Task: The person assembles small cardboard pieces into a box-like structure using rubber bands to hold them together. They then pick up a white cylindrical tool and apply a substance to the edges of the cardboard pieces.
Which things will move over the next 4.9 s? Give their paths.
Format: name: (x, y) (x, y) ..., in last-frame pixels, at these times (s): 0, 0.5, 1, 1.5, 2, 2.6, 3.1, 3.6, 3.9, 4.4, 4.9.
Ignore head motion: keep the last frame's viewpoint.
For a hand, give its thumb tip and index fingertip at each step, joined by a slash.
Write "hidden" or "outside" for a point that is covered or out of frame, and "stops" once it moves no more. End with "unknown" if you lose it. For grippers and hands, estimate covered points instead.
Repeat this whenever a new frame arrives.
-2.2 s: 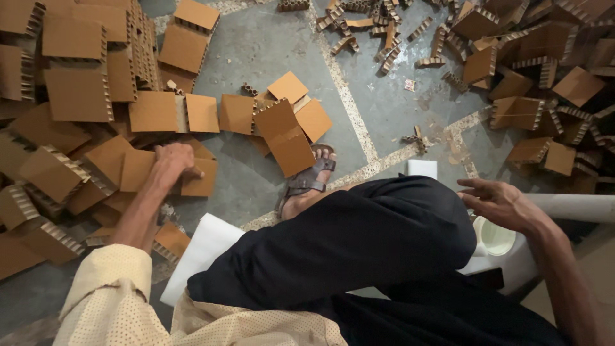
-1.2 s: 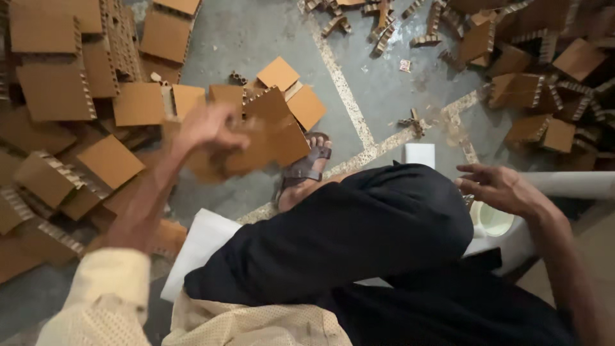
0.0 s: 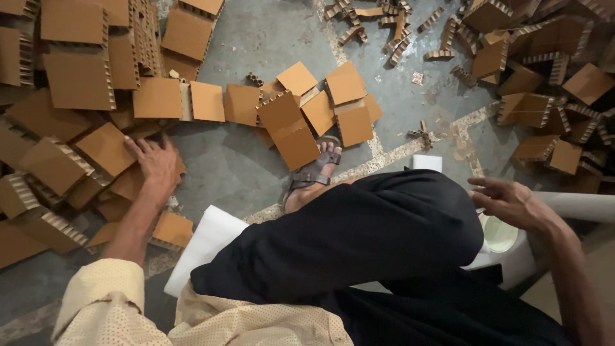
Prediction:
hinged brown honeycomb cardboard piece: (149, 173) (179, 166) (294, 91) (308, 83) stops
hinged brown honeycomb cardboard piece: hidden hidden (161, 180) (158, 187) (220, 148) (341, 126) stops
hinged brown honeycomb cardboard piece: (98, 161) (98, 161) (98, 161) (98, 161) (98, 161) (98, 161) (111, 169) (322, 77) (309, 79) (335, 74) (447, 80)
left hand: (179, 182)/(163, 134) (220, 174)/(200, 125) (305, 137)/(283, 78) (179, 203)/(167, 157) (237, 143)/(230, 135) (172, 175)/(171, 151) (143, 177)/(141, 152) (310, 136)/(338, 102) (324, 143)/(332, 94) (303, 121)/(329, 76) (400, 129)/(412, 71)
right hand: (471, 195)/(473, 183) (469, 194)/(473, 183) (470, 191)/(474, 181) (470, 194)/(473, 184) (473, 193)/(475, 183) (471, 199)/(474, 191) (470, 198)/(474, 190) (474, 191)/(477, 179) (467, 188)/(470, 176) (389, 144)/(413, 122) (401, 123)/(397, 115)

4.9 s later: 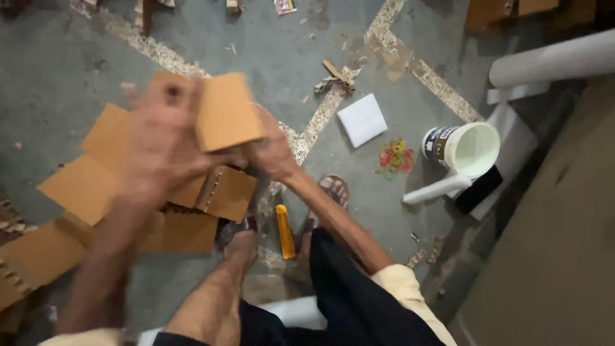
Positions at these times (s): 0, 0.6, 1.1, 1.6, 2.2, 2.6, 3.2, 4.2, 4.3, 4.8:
white foam stick: (436, 189) (436, 189) (436, 189) (443, 178) (531, 141) (487, 130) (523, 144) (426, 149) (426, 144) (414, 187)
hinged brown honeycomb cardboard piece: (207, 111) (300, 127) (332, 145) (339, 155) (324, 156) (322, 157) (322, 132) (338, 151) (330, 150) (323, 127)
left hand: (238, 165)/(194, 79) (250, 121)/(243, 103) (302, 147)/(300, 140) (296, 157)/(302, 149) (282, 170)/(290, 155) (279, 166)/(290, 155) (280, 150)/(294, 139) (325, 176)/(327, 161) (321, 177)/(323, 162) (301, 159)/(304, 142)
right hand: (250, 134)/(248, 113) (341, 130)/(334, 108) (389, 164)/(393, 150) (432, 194)/(445, 169) (518, 136)/(515, 137) (478, 131)/(486, 130) (519, 142)/(507, 145) (397, 135)/(408, 127) (394, 134)/(405, 124) (386, 179)/(395, 170)

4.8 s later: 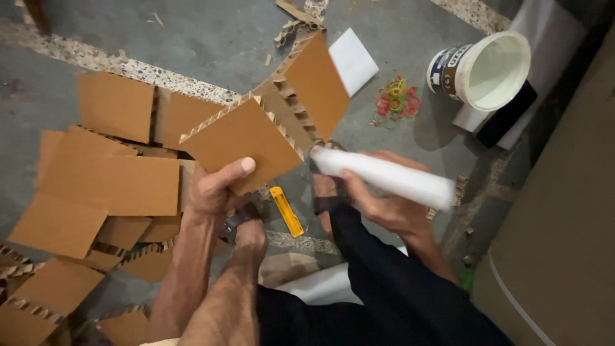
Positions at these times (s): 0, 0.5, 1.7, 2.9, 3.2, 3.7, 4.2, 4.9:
white foam stick: (382, 177) (367, 194) (348, 193) (522, 128) (537, 73) (512, 69) (571, 78) (524, 91)
hinged brown honeycomb cardboard piece: (159, 115) (159, 115) (159, 115) (159, 115) (159, 115) (145, 119) (114, 115) (197, 88)
hinged brown honeycomb cardboard piece: (269, 115) (259, 121) (262, 132) (231, 12) stops
left hand: (245, 164)/(248, 141) (255, 150)/(256, 133) (269, 155)/(267, 142) (231, 168)/(211, 155) (252, 268)/(265, 263) (236, 272)/(244, 278) (245, 271)/(255, 274) (206, 143)/(216, 129)
right hand: (348, 172)/(356, 160) (326, 175)/(334, 160) (318, 179)/(321, 169) (474, 118)/(498, 114) (500, 79)/(517, 71) (474, 78)/(493, 66) (557, 79)/(553, 80) (528, 95)/(522, 103)

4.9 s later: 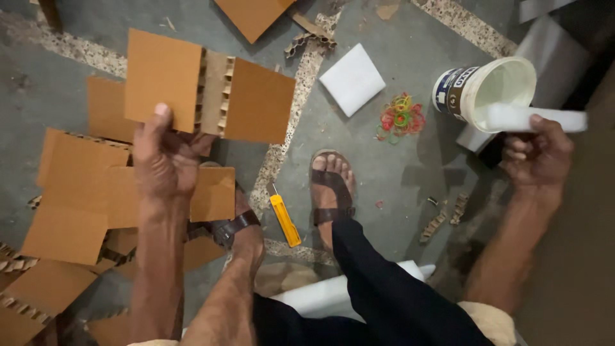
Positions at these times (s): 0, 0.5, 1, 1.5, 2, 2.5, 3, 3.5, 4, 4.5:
white foam stick: (534, 119) (434, 156) (371, 174) (370, 157) (363, 144) (365, 182) (415, 211) (350, 196) (344, 147) (381, 187)
hinged brown honeycomb cardboard piece: (211, 88) (259, 108) (285, 113) (272, 139) (271, 152) (259, 141) (250, 126) (253, 127) (260, 141) (259, 129)
left hand: (218, 145)/(228, 132) (234, 104)/(226, 82) (269, 103)/(271, 96) (212, 191)/(251, 161) (259, 185)/(263, 161) (242, 184)/(249, 160) (232, 163)/(237, 141) (263, 161)/(265, 145) (273, 166)/(269, 145) (265, 162)/(265, 149)
right hand: (537, 123)/(530, 130) (402, 162)/(408, 138) (347, 162)/(343, 145) (336, 160)/(348, 139) (315, 136)/(326, 122) (323, 170)/(330, 168) (353, 197)/(359, 184) (306, 171)/(313, 158) (294, 127)/(303, 115) (322, 168)/(325, 168)

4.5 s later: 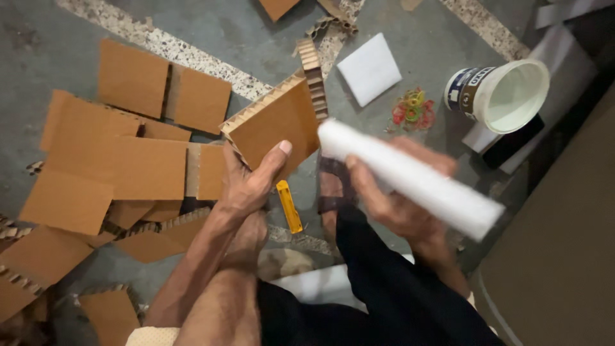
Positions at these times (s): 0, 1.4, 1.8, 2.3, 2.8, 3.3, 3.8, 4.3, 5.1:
white foam stick: (409, 178) (547, 99) (545, 93) (567, 120) (560, 129) (461, 163) (420, 176) (418, 140) (447, 210)
hinged brown honeycomb cardboard piece: (283, 113) outside stops
hinged brown honeycomb cardboard piece: (168, 88) (168, 88) (168, 88) (202, 99) (228, 94) (309, 84) (317, 119) (308, 134) (286, 98)
left hand: (284, 148)/(284, 135) (128, 95)/(97, 97) (157, 100)/(99, 80) (184, 99)/(127, 71) (202, 81)/(188, 71) (260, 113)/(262, 106) (291, 164)/(295, 137) (282, 172)/(287, 150) (257, 137)/(260, 103)
right hand: (348, 156)/(354, 155) (518, 103)/(538, 96) (512, 103)/(528, 93) (557, 120)/(566, 118) (549, 130)/(548, 131) (424, 167)/(440, 144) (372, 147)/(383, 134) (370, 118)/(381, 98) (385, 190)/(398, 173)

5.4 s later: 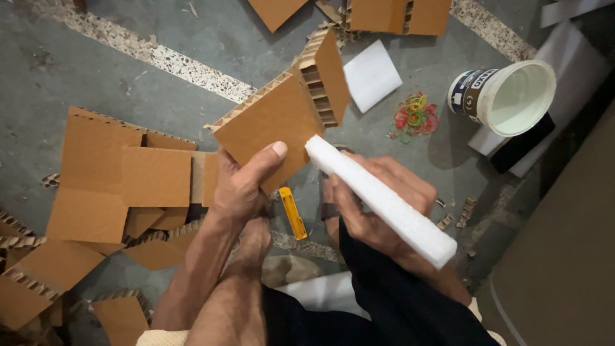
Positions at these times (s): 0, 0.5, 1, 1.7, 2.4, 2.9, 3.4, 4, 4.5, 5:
white foam stick: (381, 200) (367, 156) (408, 186) (382, 178) (560, 124) (549, 95) (550, 104) (568, 123) (391, 170) (389, 143)
hinged brown honeycomb cardboard piece: (286, 113) (289, 138) (290, 121) (226, 43) (167, 18) stops
hinged brown honeycomb cardboard piece: (183, 178) (183, 178) (183, 178) (183, 178) (196, 180) (230, 143) (235, 134) (247, 116) (284, 116) (285, 146)
left hand: (278, 149)/(280, 122) (298, 162)/(297, 141) (288, 155)/(292, 140) (230, 144)/(228, 132) (261, 218)/(256, 215) (261, 213)/(258, 210) (253, 198)/(246, 185) (230, 149)/(236, 128) (270, 164)/(275, 143) (281, 184)/(284, 162)
right hand: (335, 176)/(344, 158) (327, 135)/(336, 116) (347, 171)/(349, 168) (349, 180)/(350, 171) (524, 116)/(548, 114) (516, 104)/(539, 93) (519, 113)/(531, 113) (562, 131)/(559, 134) (352, 160)/(360, 141) (340, 136)/(349, 122)

